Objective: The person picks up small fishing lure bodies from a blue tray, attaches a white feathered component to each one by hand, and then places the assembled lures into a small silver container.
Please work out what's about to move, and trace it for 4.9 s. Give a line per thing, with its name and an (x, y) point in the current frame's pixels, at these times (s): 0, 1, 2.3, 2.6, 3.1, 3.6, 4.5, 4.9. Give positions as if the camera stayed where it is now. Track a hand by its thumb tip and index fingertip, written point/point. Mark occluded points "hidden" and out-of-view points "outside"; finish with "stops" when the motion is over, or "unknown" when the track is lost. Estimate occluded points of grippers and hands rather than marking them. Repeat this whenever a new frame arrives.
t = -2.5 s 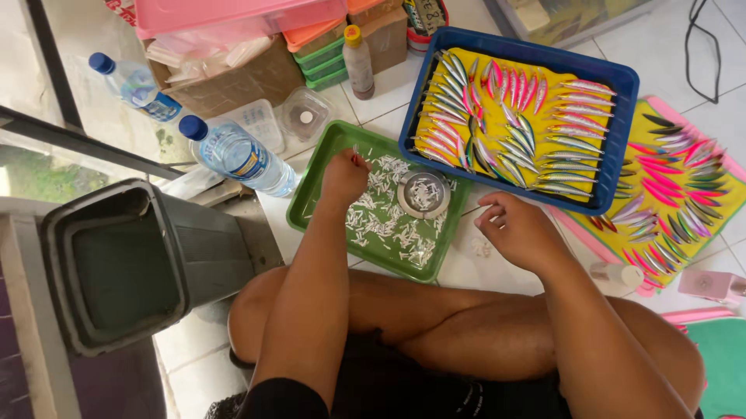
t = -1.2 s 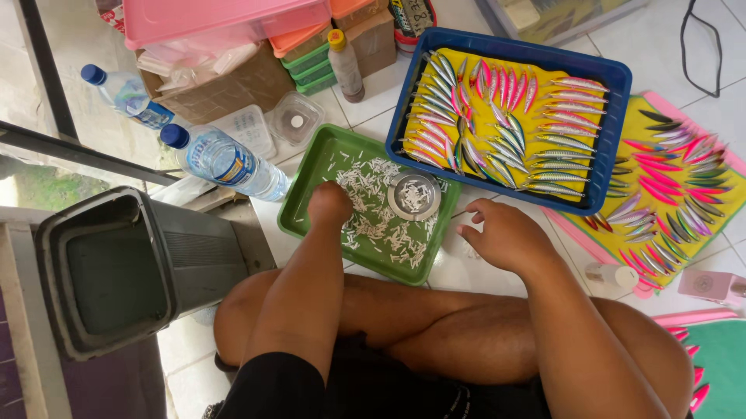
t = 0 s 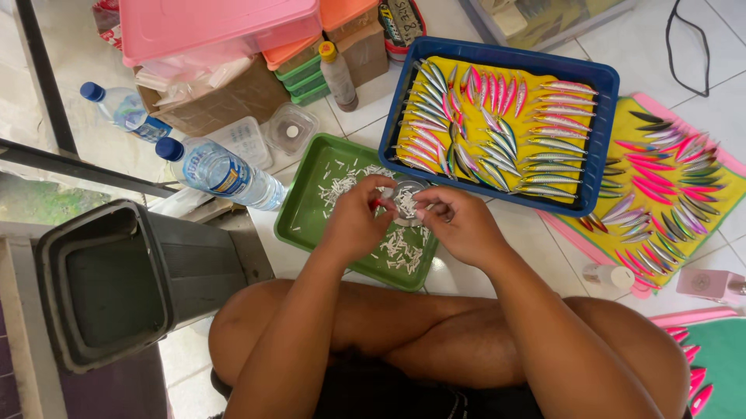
red-headed silver fishing lure: (379, 204) (394, 201) (361, 184) (333, 174) (342, 178) stops
left hand: (392, 217)/(394, 189) (430, 204)/(427, 197) (396, 178)/(393, 172) (369, 163)/(366, 157) (383, 170)/(378, 163) (383, 171)/(380, 165) stops
right hand: (421, 215)/(416, 199) (426, 207)/(431, 203) (417, 190)/(416, 189) (417, 202)/(415, 197) (421, 206)/(416, 201) (414, 215)/(408, 208) (426, 208)/(409, 202) (401, 199)/(398, 190)

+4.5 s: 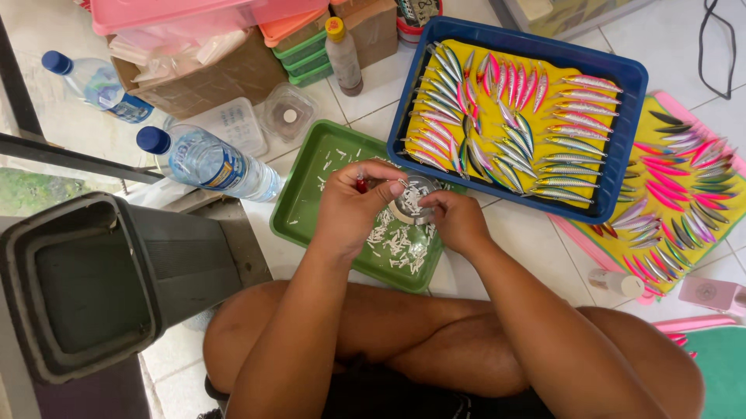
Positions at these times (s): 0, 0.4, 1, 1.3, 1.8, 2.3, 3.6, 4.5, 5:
red-headed silver fishing lure: (361, 185) (358, 187) (382, 191) (386, 192) (390, 194) (392, 187) (423, 183) stops
small white lure component: hidden (401, 188) (421, 200) (423, 201) (424, 209) (428, 199) (439, 188) stops
left hand: (406, 184)/(403, 175) (405, 189)/(400, 177) (427, 204)/(424, 194) (429, 205)/(426, 196) (432, 211)/(428, 201) (434, 202)/(436, 177) (436, 190)/(433, 169) stops
right hand: (438, 212)/(420, 204) (415, 204)/(412, 194) (430, 202)/(418, 204) (427, 204)/(421, 204) (427, 212)/(423, 211) (435, 202)/(430, 200) (444, 186)/(445, 187) stops

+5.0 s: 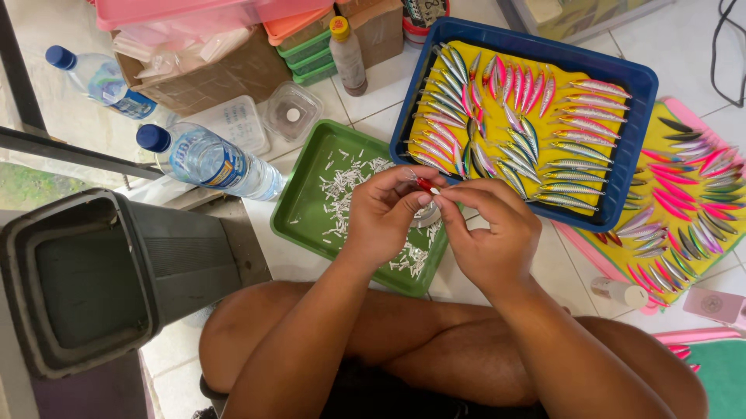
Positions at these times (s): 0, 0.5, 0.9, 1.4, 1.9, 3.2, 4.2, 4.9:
left hand: (433, 194)/(435, 170) (435, 192)/(437, 169) (430, 189)/(436, 167) (430, 189)/(434, 167) (431, 185)/(433, 164) (429, 182)/(433, 159) stops

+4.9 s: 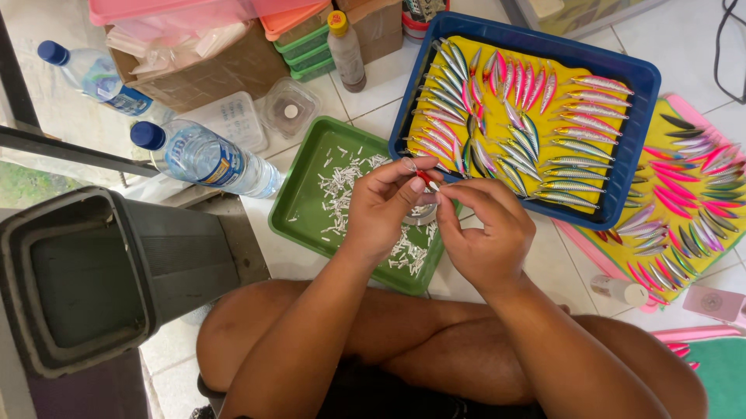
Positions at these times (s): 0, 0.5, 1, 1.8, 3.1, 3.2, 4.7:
left hand: (425, 177)/(432, 159) (431, 183)/(432, 159) (430, 181)/(433, 163) (422, 180)/(429, 154) (428, 184)/(432, 160) (429, 187)/(434, 162) (436, 219)/(437, 201)
right hand: (443, 189)/(442, 191) (444, 188)/(442, 192) (440, 191)/(439, 193) (437, 193)/(441, 178) (433, 195)/(442, 179) (433, 197)/(443, 179) (490, 79)/(494, 78)

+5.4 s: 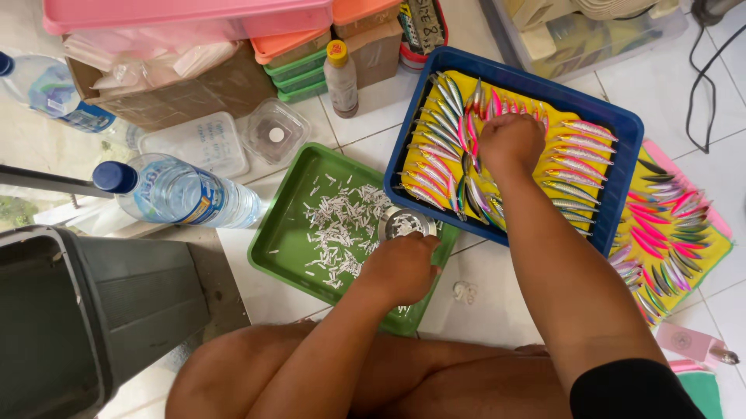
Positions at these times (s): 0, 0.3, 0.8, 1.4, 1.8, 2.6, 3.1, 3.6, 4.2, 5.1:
red-headed gold fishing lure: hidden hidden (440, 247) (341, 238) (350, 238) (359, 232) (362, 231) (368, 242) (367, 253) (374, 250)
small white lure component: hidden hidden hidden hidden hidden hidden hidden (405, 238) (407, 260) (413, 265)
left hand: (431, 266)/(432, 245) (435, 254)/(436, 230) (442, 263)/(458, 249) (362, 242)/(363, 246) (369, 238)/(371, 242) (374, 235)/(374, 237) (378, 235)/(381, 238) (405, 258)/(409, 238) (412, 263)/(410, 248) (417, 257)/(413, 251)
right hand: (491, 126)/(492, 127) (527, 132)/(516, 136) (466, 224)/(468, 228) (390, 292)/(387, 283) (378, 295)/(385, 289) (373, 287)/(375, 279) (374, 289)/(378, 292) (414, 240)/(410, 240) (406, 264)/(416, 245) (426, 275)/(415, 278)

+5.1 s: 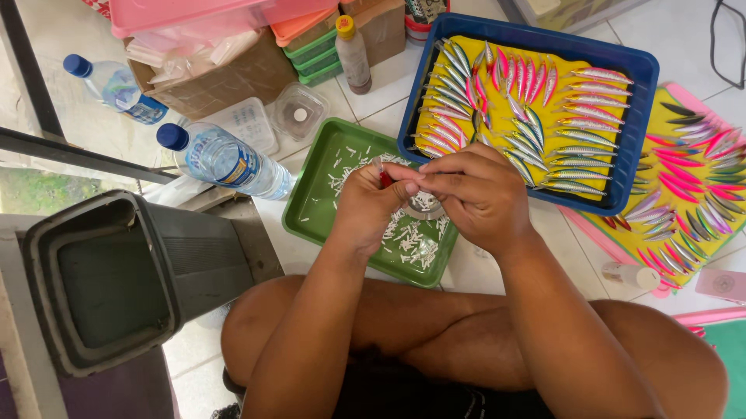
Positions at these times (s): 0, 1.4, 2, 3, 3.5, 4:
red-headed gold fishing lure: (386, 179) (355, 171) (357, 172) stops
small white lure component: (417, 182) (391, 166) (394, 168) (393, 170) (396, 179) (397, 178)
left hand: (424, 181)/(420, 178) (397, 165)/(392, 158) (400, 167)/(395, 158) (400, 172)/(395, 162) (400, 185)/(397, 171) (399, 182)/(396, 170)
right hand: (425, 179)/(417, 184) (423, 198)/(419, 198) (425, 200)/(417, 200) (429, 200)/(415, 196) (424, 200)/(416, 196) (430, 179)/(413, 183)

